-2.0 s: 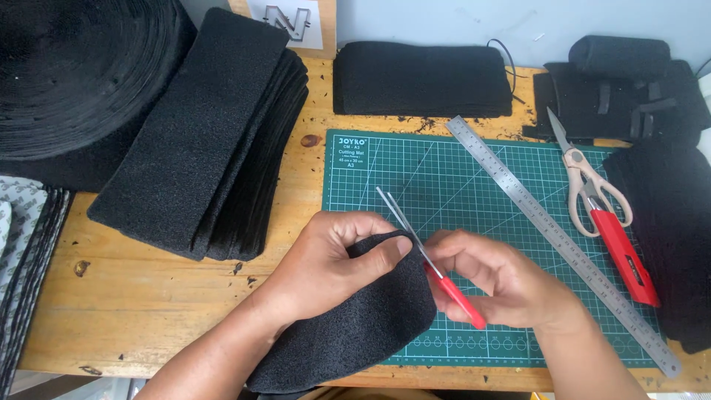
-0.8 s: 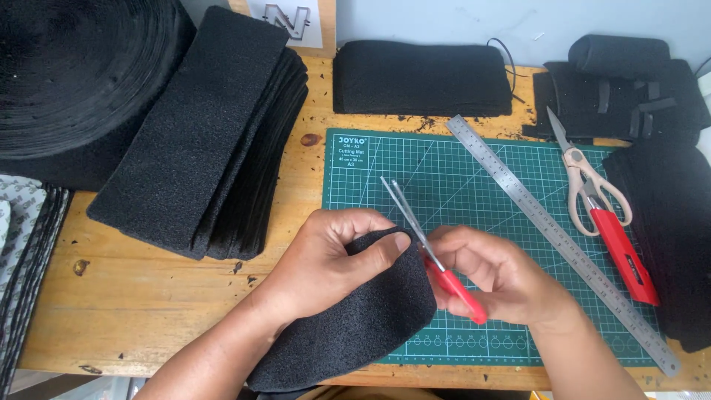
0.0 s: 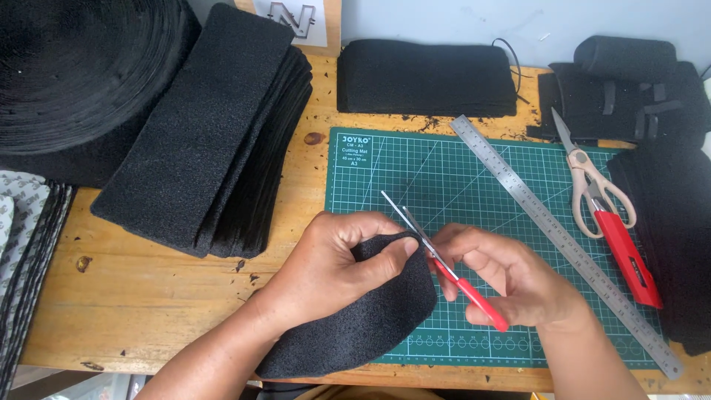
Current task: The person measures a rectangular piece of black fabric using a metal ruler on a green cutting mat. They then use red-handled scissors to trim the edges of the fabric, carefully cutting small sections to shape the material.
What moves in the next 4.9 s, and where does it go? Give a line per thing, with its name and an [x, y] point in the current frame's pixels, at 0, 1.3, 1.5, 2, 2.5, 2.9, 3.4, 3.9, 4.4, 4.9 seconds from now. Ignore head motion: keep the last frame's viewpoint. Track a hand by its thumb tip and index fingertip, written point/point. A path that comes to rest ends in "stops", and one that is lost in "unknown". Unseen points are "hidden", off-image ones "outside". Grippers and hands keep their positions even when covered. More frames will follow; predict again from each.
red-handled scissors: [442, 264] [436, 249] [437, 246] [432, 247] [428, 248] [427, 248] [426, 248] [426, 250] [441, 241] [461, 229]
black fabric strip: [359, 316] [350, 286] [339, 293] [345, 295] [347, 297] [346, 297] [346, 297] [346, 299] [347, 296] [357, 269]
left hand: [412, 244]/[411, 257] [383, 203]/[374, 209] [389, 209]/[386, 212] [398, 220]/[401, 222] [401, 224]/[396, 234] [401, 225]/[395, 237] [401, 226]/[396, 236] [401, 228]/[399, 240] [400, 224]/[397, 230] [382, 194]/[389, 184]
right hand: [470, 316]/[438, 265] [450, 305]/[430, 246] [457, 298]/[432, 243] [451, 297]/[426, 246] [448, 299]/[426, 248] [446, 299]/[425, 248] [444, 298]/[424, 248] [445, 301]/[425, 251] [458, 284]/[430, 236] [474, 276]/[446, 220]

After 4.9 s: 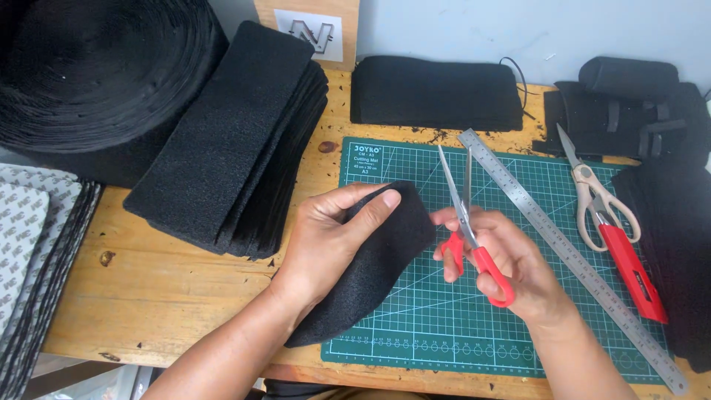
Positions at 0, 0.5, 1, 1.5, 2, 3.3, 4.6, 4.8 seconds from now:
red-handled scissors: [469, 236] [471, 227] [497, 213] [483, 215] [472, 218] [444, 247] [453, 248] [452, 246]
black fabric strip: [369, 270] [386, 261] [410, 262] [396, 229] [385, 210] [391, 282] [394, 286] [395, 285]
left hand: [394, 200]/[400, 191] [393, 195]/[397, 180] [410, 209]/[411, 189] [369, 178]/[367, 168] [347, 166]/[345, 154] [389, 199]/[385, 204] [407, 220]/[404, 214] [404, 214]/[399, 207]
right hand: [480, 280]/[454, 227] [469, 280]/[453, 226] [487, 261]/[477, 203] [484, 258]/[469, 207] [477, 257]/[455, 214] [454, 300]/[437, 248] [472, 297]/[443, 245] [465, 290]/[439, 239]

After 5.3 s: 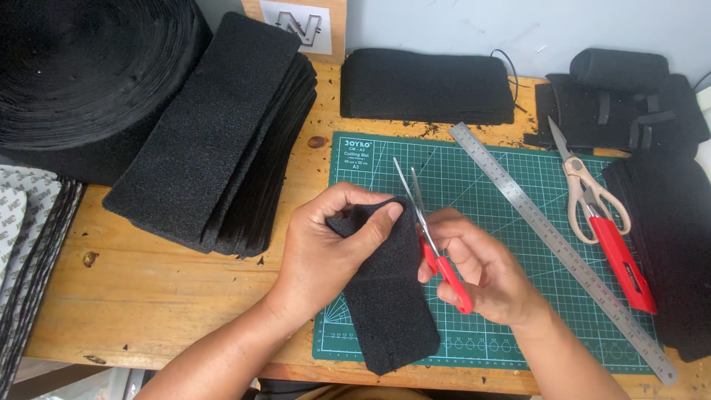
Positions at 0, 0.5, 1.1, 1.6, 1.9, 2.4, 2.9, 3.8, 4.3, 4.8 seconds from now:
red-handled scissors: [430, 242] [428, 240] [426, 240] [425, 239] [429, 237] [429, 242] [427, 241] [455, 220] [442, 221] [512, 215]
black fabric strip: [384, 284] [386, 285] [386, 285] [386, 286] [384, 287] [385, 287] [386, 287] [388, 256] [351, 201] [428, 218]
left hand: [394, 211]/[390, 205] [396, 212]/[390, 208] [396, 213]/[392, 208] [396, 212]/[392, 208] [395, 212]/[392, 208] [398, 214]/[394, 210] [397, 214]/[393, 209] [367, 187]/[368, 172] [274, 145]/[274, 129] [334, 174]/[386, 186]
right hand: [444, 291]/[423, 239] [441, 291]/[423, 239] [437, 290]/[422, 237] [435, 289]/[423, 236] [438, 289]/[426, 237] [446, 291]/[423, 241] [438, 292]/[426, 238] [454, 269]/[446, 211] [447, 259]/[439, 220] [516, 265]/[494, 214]

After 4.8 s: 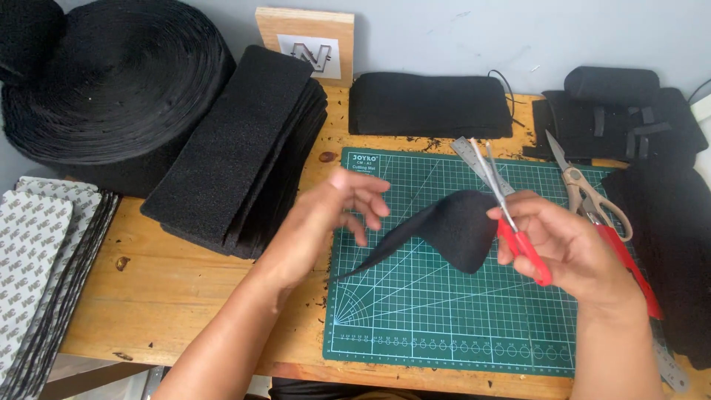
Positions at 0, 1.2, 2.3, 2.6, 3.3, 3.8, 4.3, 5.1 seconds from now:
red-handled scissors: [509, 218] [506, 214] [434, 247] [438, 242] [453, 232] [435, 241] [428, 244] [429, 241]
black fabric strip: [431, 222] [386, 243] [396, 309] [393, 302] [405, 296] [384, 299] [391, 300] [393, 301]
left hand: [343, 179]/[390, 192] [393, 205]/[378, 205] [410, 224]/[409, 230] [371, 188]/[377, 209] [405, 218]/[402, 221] [402, 217]/[399, 219] [405, 221]/[400, 227] [406, 222]/[401, 230]
right hand: [514, 264]/[492, 218] [503, 262]/[489, 209] [435, 296]/[425, 245] [440, 292]/[426, 239] [459, 280]/[440, 233] [446, 284]/[422, 243] stops

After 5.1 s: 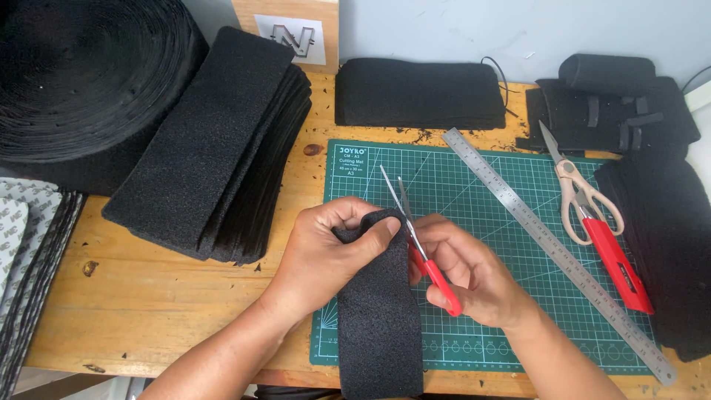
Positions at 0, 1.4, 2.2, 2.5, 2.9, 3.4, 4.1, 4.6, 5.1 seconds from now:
red-handled scissors: [418, 244] [414, 245] [428, 244] [433, 246] [428, 250] [430, 256] [428, 263] [428, 266] [448, 245]
black fabric strip: [380, 308] [379, 307] [375, 307] [359, 315] [351, 324] [349, 322] [351, 320] [349, 323] [353, 318]
left hand: [393, 223]/[388, 231] [393, 224]/[387, 233] [389, 227]/[391, 220] [397, 229]/[403, 218] [397, 240]/[412, 237] [406, 245]/[407, 252] [407, 246]/[415, 256] [407, 249]/[415, 262] [402, 240]/[403, 244]
right hand: [433, 295]/[412, 249] [427, 296]/[409, 246] [436, 298]/[415, 240] [435, 300]/[428, 236] [435, 301]/[428, 239] [443, 309]/[430, 253] [450, 308]/[423, 258] [448, 314]/[424, 262] [464, 290]/[432, 247]

